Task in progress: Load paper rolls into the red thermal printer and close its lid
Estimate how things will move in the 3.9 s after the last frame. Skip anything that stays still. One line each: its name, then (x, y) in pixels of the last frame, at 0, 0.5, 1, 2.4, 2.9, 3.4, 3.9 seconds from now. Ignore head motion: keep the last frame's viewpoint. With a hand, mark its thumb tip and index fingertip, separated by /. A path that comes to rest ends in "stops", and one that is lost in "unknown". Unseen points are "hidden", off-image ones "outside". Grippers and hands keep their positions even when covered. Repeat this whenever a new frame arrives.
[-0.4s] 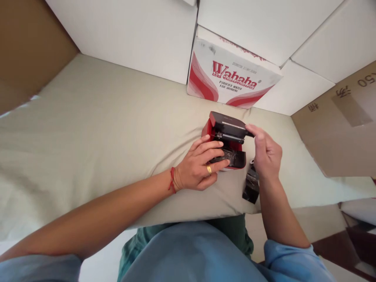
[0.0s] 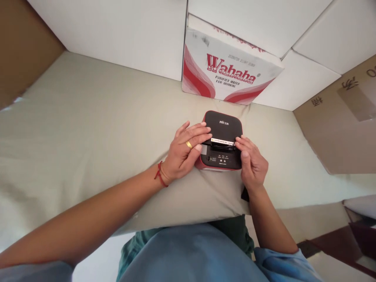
red thermal printer's black-topped lid: (223, 128) (224, 128) (230, 107) stops
black paper roll: (226, 156) (225, 156) (225, 155) (222, 137) (239, 142) (234, 182) (234, 186)
black paper roll: (245, 194) (245, 194) (245, 194) (245, 194) (245, 194) (245, 194) (255, 174)
left hand: (198, 145)/(214, 136) (203, 147)/(213, 141) (204, 149)/(202, 117) (205, 146)/(207, 119) stops
right hand: (243, 152)/(233, 144) (243, 149)/(234, 140) (242, 170)/(230, 164) (224, 138)/(219, 132) (244, 148)/(240, 138) (243, 172)/(238, 164) (256, 167)/(256, 159)

